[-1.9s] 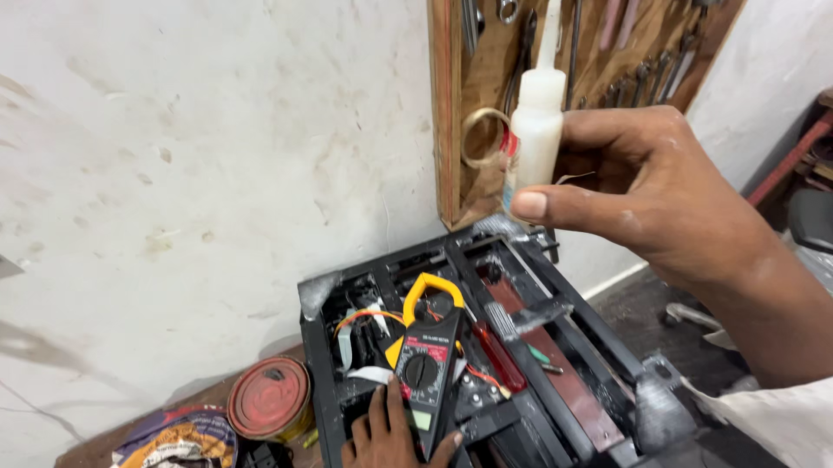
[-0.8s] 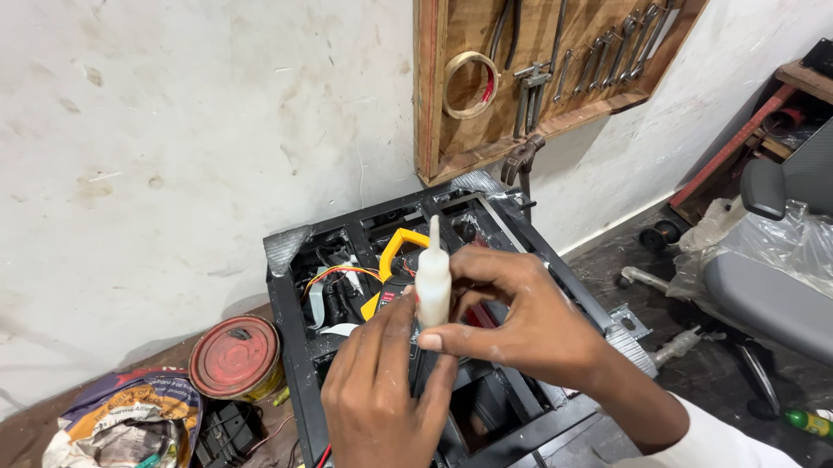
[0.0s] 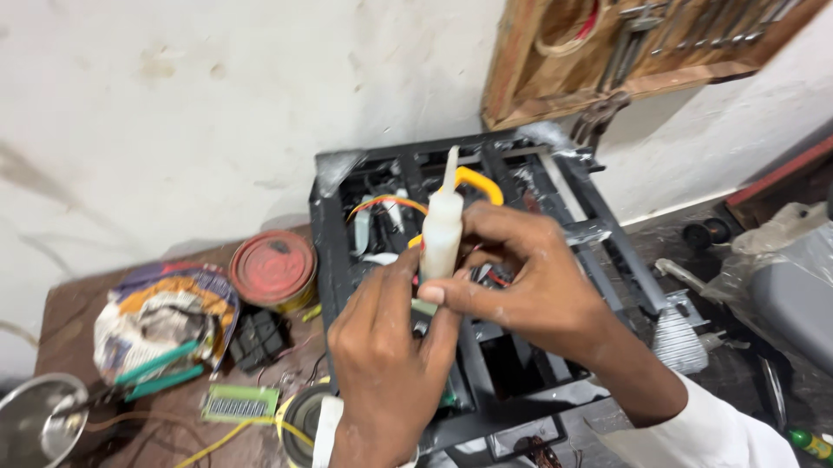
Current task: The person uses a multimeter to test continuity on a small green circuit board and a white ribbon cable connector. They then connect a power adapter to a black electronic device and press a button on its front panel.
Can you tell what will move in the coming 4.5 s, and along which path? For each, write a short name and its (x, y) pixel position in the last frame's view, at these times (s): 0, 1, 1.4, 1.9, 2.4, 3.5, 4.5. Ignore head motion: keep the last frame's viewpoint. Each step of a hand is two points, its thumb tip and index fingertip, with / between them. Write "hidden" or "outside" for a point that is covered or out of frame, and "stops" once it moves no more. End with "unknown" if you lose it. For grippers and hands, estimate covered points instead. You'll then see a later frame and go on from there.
white glue bottle: (442, 234) (411, 237) (411, 241) (406, 248) (408, 238) (191, 403) outside
thin beige wire: hidden hidden hidden hidden hidden (236, 412) outside
left hand: (448, 294)/(415, 251) (428, 303)/(387, 254) (424, 302)/(384, 259) (417, 312)/(363, 276) (424, 316)/(369, 283) outside/(115, 461) outside
right hand: (430, 294)/(431, 256) (399, 294)/(398, 255) (401, 296)/(401, 258) (394, 301)/(393, 260) (393, 297)/(395, 255) outside/(184, 416) outside

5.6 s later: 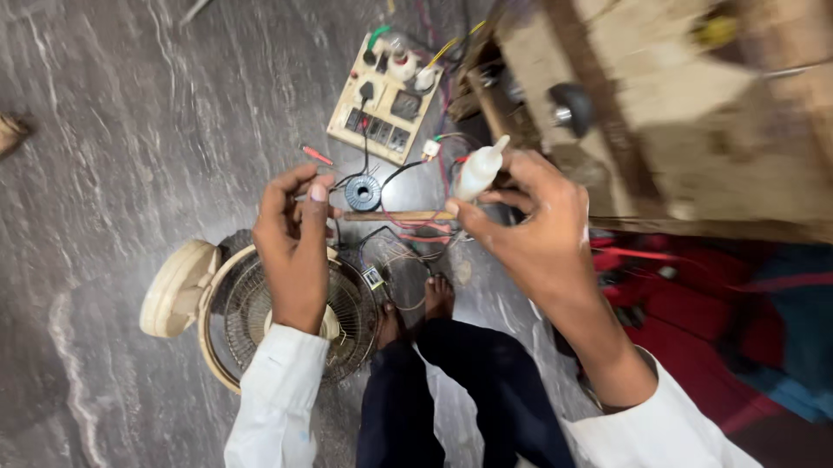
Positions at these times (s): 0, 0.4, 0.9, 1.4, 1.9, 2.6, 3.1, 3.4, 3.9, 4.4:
white glue bottle: (478, 172) (389, 204) (346, 182) (339, 189) (323, 209) (328, 200) (328, 200) hidden hidden hidden
thin beige wire: (397, 169) (358, 213) (325, 212) (317, 195) (323, 179) (323, 179) (323, 179) hidden hidden hidden
left hand: (318, 178)/(314, 162) (327, 197)/(325, 185) (305, 209)/(301, 202) (319, 225)/(306, 213) (290, 222)/(275, 205) (303, 211)/(294, 184) (302, 156)/(287, 130) (606, 93)/(601, 6) outside outside
right hand: (450, 195)/(466, 152) (377, 229)/(386, 197) (343, 207)/(346, 188) (337, 206)/(339, 189) (325, 220)/(318, 199) (337, 220)/(331, 184) (413, 251)/(406, 199) (685, 197)/(726, 105) outside outside

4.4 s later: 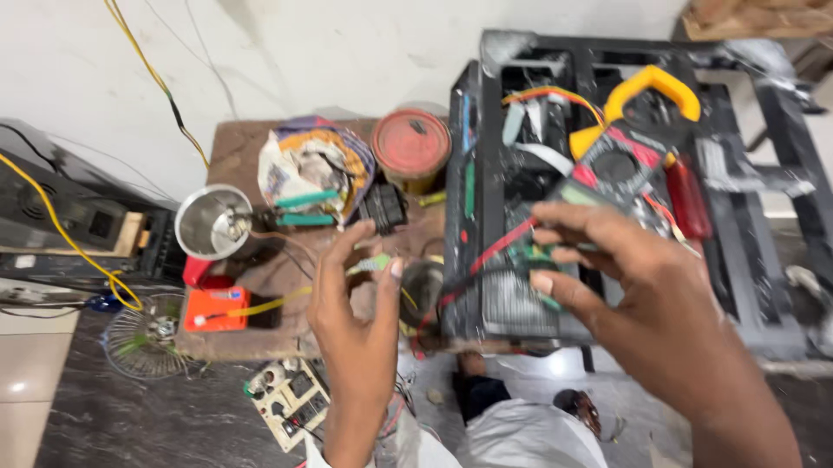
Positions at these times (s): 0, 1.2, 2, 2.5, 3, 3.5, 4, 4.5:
yellow and black clamp multimeter: (620, 159) (620, 159) (735, 203) (686, 201) (655, 211) (637, 227) (626, 234) (645, 244)
left hand: (396, 265)/(369, 228) (549, 277)/(540, 231) (638, 315)/(597, 221) (626, 291)/(587, 254) (615, 287)/(579, 235) (616, 290)/(575, 230) (586, 275)/(553, 218) (430, 322)/(427, 317)
right hand: (539, 280)/(541, 212) (642, 252)/(681, 238) (689, 268)/(720, 268) (658, 244)/(666, 260) (641, 243)/(644, 207) (639, 268)/(624, 225) (641, 261)/(637, 223) (593, 280)/(597, 240)

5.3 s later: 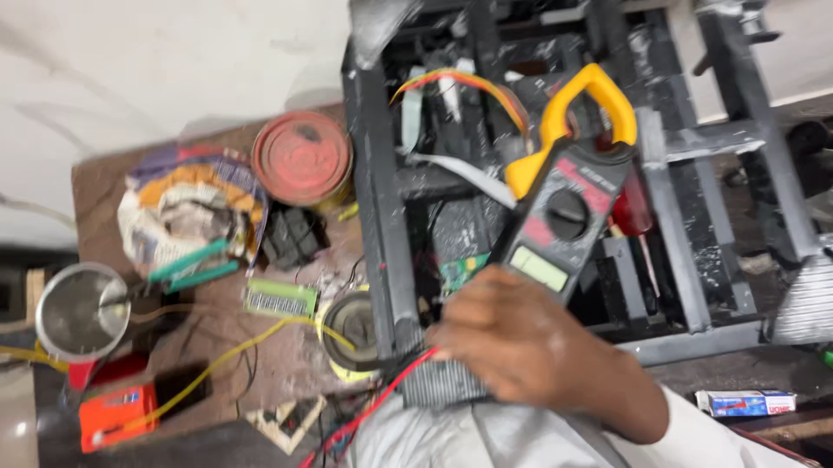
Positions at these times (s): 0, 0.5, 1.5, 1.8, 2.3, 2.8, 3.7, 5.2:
red test probe: hidden hidden (250, 271) (329, 372) (382, 238) (459, 263) (474, 276) (406, 349)
black test probe: hidden hidden (477, 85) (434, 149) (397, 206) (632, 199) (515, 267) (488, 335)
left hand: (321, 416)/(316, 409) (313, 418)/(299, 409) (392, 445)/(324, 370) (287, 398)/(378, 299) (414, 271)/(413, 204) (455, 294)/(467, 253) (467, 306)/(469, 268) (408, 361)/(407, 327)
right hand: (454, 355)/(436, 340) outside/(360, 372) (399, 131)/(336, 183) (410, 422)/(380, 439) (480, 406)/(471, 365) (603, 247)/(547, 238) (539, 291)/(520, 246) (484, 343)/(458, 317)

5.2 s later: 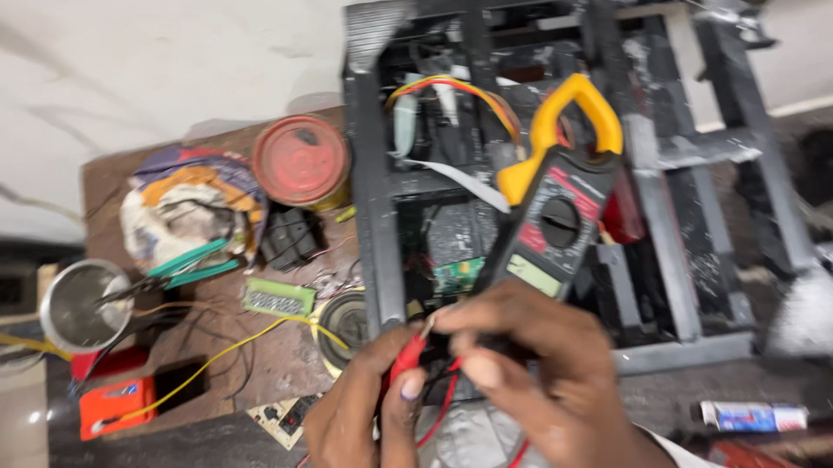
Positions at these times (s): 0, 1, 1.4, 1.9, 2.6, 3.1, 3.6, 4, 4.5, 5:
red test probe: (409, 354) (487, 374) (470, 375) (462, 365) (445, 385) (451, 391) (444, 394) (436, 393) (430, 391) (429, 395)
black test probe: (488, 344) (516, 357) (508, 361) (505, 363) (510, 398) (513, 409) (499, 414) (487, 395) (506, 388) (521, 358)
small green display circuit board: (279, 299) (290, 297) (274, 298) (226, 332) (382, 337) (392, 341) (387, 347) (378, 347) (383, 351) (373, 355)
left hand: (410, 365)/(411, 332) (299, 285)/(264, 316) (283, 292)/(263, 305) (290, 329)/(241, 294) (391, 357)/(410, 295) (391, 367)/(425, 302) (395, 362)/(421, 300) (384, 369)/(422, 308) (385, 371)/(420, 318) (376, 373)/(417, 318)
right hand: (484, 352)/(460, 324) (498, 384)/(492, 342) (479, 389)/(469, 345) (459, 384)/(455, 333) (449, 406)/(438, 356) (452, 420)/(439, 366) (444, 426)/(437, 370) (455, 414)/(444, 355) (444, 408)/(453, 369) (508, 365)/(530, 304)

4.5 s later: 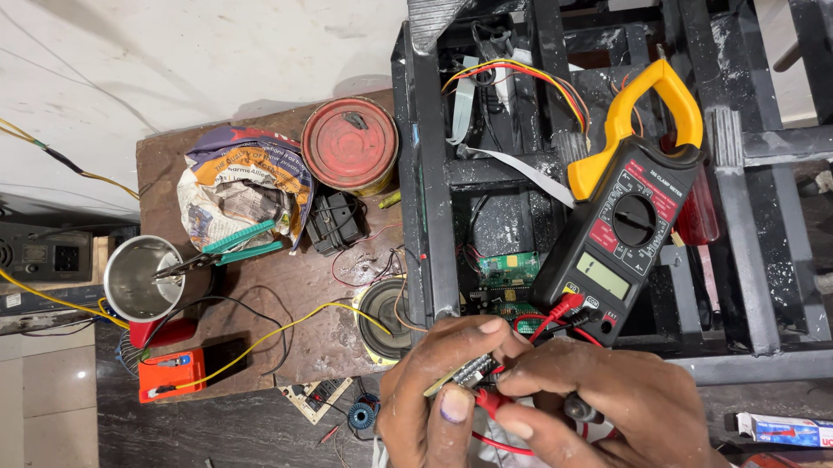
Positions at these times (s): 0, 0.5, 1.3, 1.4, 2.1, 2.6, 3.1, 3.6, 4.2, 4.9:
red test probe: (492, 403) (508, 421) (502, 414) (502, 414) (500, 408) (491, 396) (491, 390) (491, 396) stops
black test probe: (578, 407) (604, 380) (510, 388) (510, 389) (529, 399) (545, 407) (553, 407) (548, 411) (575, 404) hidden
small green display circuit board: (463, 374) (459, 384) (476, 390) (476, 390) (475, 384) (469, 362) (469, 350) (469, 356) (470, 359) (478, 361)
left hand: (456, 389)/(487, 328) (452, 396)/(487, 331) (465, 399)/(498, 336) (462, 398)/(500, 334) (469, 399)/(500, 330) (459, 387)/(487, 303) (461, 372)/(485, 284) (460, 376)/(490, 303) (456, 377)/(491, 304) (465, 383)/(498, 308)
right hand: (509, 423)/(515, 380) (588, 386)/(615, 321) (529, 406)/(520, 370) (531, 405)/(519, 369) (521, 407)/(519, 381) (499, 419)/(517, 360) (498, 410)/(500, 362) (498, 415)/(493, 369) (511, 387)/(518, 355) (497, 396)/(513, 366)

